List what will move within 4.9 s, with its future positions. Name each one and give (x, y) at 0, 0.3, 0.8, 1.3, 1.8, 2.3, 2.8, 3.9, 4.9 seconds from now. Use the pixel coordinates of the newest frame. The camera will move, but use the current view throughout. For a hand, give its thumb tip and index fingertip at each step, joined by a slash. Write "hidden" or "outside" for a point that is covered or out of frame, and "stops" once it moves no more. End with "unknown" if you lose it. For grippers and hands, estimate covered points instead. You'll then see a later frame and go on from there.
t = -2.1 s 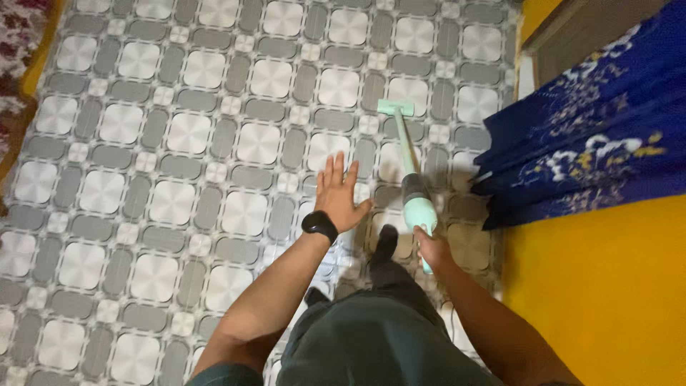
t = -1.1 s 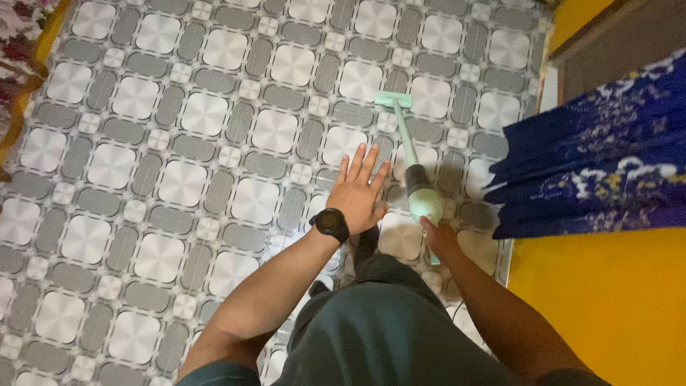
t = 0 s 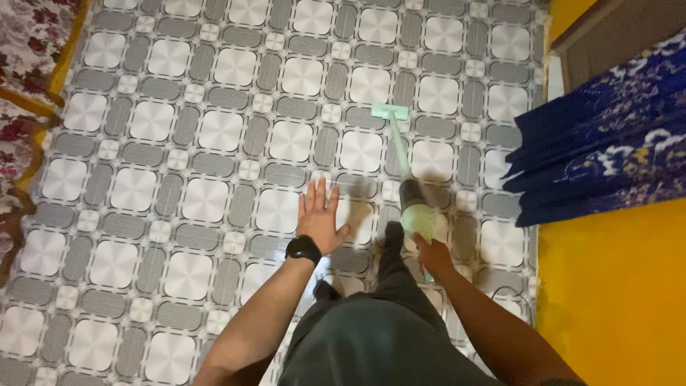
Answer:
mint green stick vacuum cleaner: (411, 191) (401, 186) (392, 150) (388, 119) (374, 148) (369, 154) (366, 126) (352, 160) (333, 104)
left hand: (344, 229)/(333, 186) (329, 212)/(313, 170) (325, 190)/(309, 152) (325, 175)/(306, 142) (304, 174)/(289, 138) (300, 170)/(285, 134) (299, 163)/(283, 128) (260, 165)/(240, 127) (243, 125)/(223, 90)
right hand: (416, 234)/(419, 252) (406, 229)/(407, 243) (396, 188)/(396, 204) (388, 152)/(390, 170) (375, 191)/(379, 204) (375, 196)/(377, 212) (370, 162)/(373, 176) (352, 202)/(362, 218) (340, 142)/(346, 146)

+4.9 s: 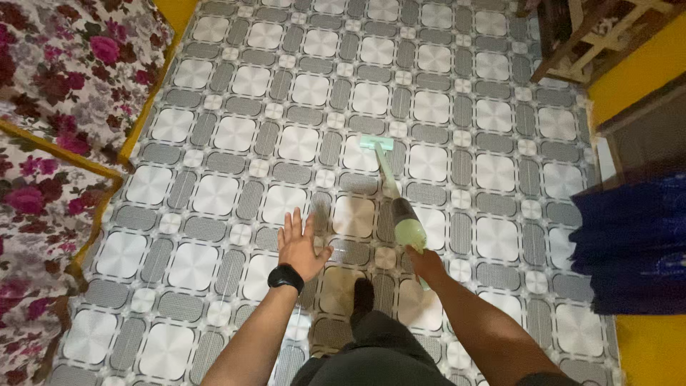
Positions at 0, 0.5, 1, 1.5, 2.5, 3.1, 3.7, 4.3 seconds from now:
mint green stick vacuum cleaner: (401, 208) (401, 206) (396, 257) (389, 272) (382, 199) (390, 142) (402, 96) (413, 43)
left hand: (329, 250)/(309, 213) (327, 245)/(306, 208) (298, 265)/(283, 224) (306, 261)/(290, 223) (312, 205)/(295, 169) (325, 117)/(312, 82) (351, 47)/(338, 14) outside
right hand: (412, 249)/(414, 250) (410, 257)/(404, 242) (404, 309)/(414, 325) (398, 329)/(409, 352) (386, 238)/(392, 256) (393, 174)/(396, 191) (408, 123)/(413, 139) (419, 66)/(424, 80)

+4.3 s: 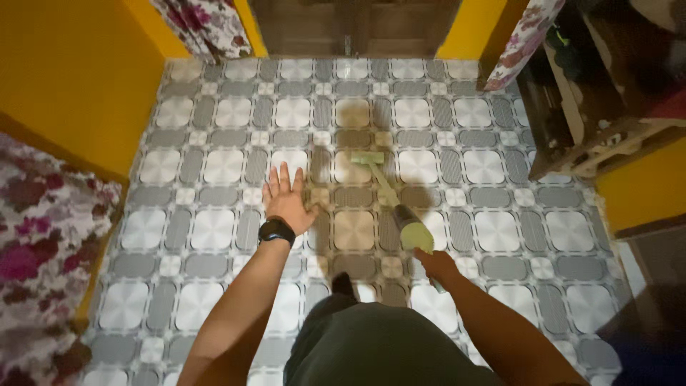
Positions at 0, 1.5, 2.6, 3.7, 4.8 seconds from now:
mint green stick vacuum cleaner: (403, 216) (383, 53) (370, 33) (363, 51) (390, 146)
left hand: (318, 208)/(297, 168) (316, 12)/outside outside (309, 21)/outside (330, 139)/(308, 106)
right hand: (416, 251)/(424, 267) (392, 76)/(399, 92) (371, 54)/(376, 76) (365, 71)/(368, 93) (395, 177)/(396, 194)

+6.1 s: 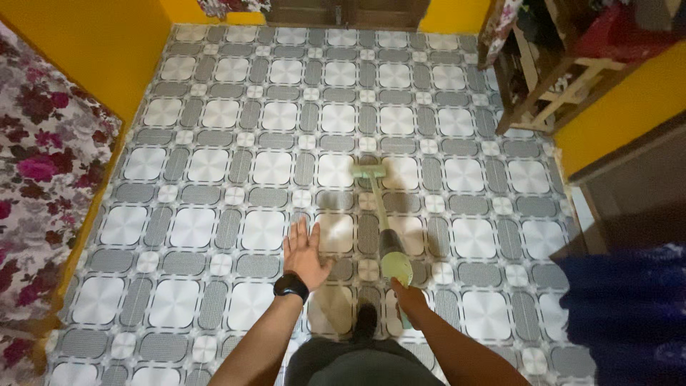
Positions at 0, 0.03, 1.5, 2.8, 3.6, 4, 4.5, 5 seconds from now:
mint green stick vacuum cleaner: (389, 240) (389, 246) outside outside (390, 345) (386, 291) (392, 225) (398, 160)
left hand: (332, 260)/(314, 222) (331, 266)/(313, 227) outside outside outside/(307, 364) (334, 337)/(312, 297) (338, 250)/(321, 215) (348, 157)/(333, 125)
right hand: (393, 279)/(395, 297) (393, 285)/(396, 303) outside outside outside/(412, 376) (388, 342)/(408, 314) (392, 269)/(412, 249) (398, 196)/(414, 177)

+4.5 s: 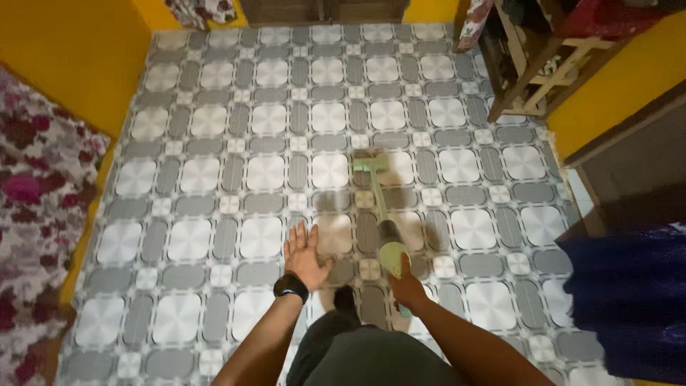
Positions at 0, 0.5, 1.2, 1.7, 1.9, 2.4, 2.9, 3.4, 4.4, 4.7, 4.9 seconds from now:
mint green stick vacuum cleaner: (387, 231) (390, 163) (383, 100) (378, 56) (377, 44) (375, 6) outside outside outside outside (378, 8)
left hand: (330, 261)/(311, 225) (337, 163)/(320, 131) (334, 84)/(315, 60) (327, 36)/(311, 13) (325, 17)/outside outside outside outside outside outside outside
right hand: (389, 277)/(409, 255) (392, 199)/(408, 180) (385, 129)/(399, 113) (379, 82)/(394, 72) (377, 69)/(392, 55) (377, 29)/(390, 21) (377, 8)/(390, 0) (380, 10)/(392, 1) (382, 8)/outside (380, 18)/(391, 8) (381, 31)/(393, 20)

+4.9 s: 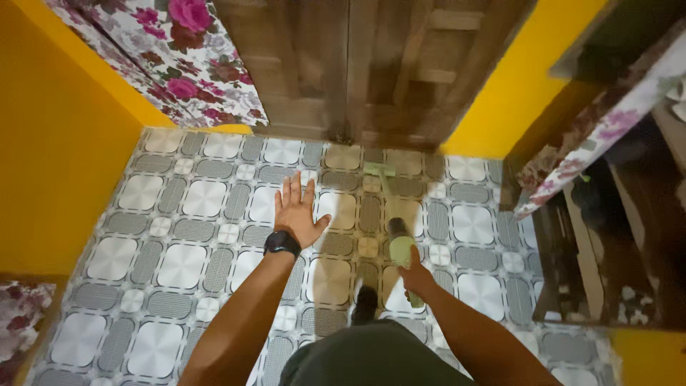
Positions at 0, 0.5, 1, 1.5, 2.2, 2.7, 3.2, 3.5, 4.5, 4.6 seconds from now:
mint green stick vacuum cleaner: (398, 228) (383, 298) (384, 373) outside outside outside outside outside outside outside
left hand: (327, 218)/(309, 179) (298, 313)/(283, 265) outside/(265, 365) outside outside outside outside outside unknown
right hand: (399, 269)/(417, 246) (385, 350)/(408, 319) outside outside outside outside outside outside outside unknown

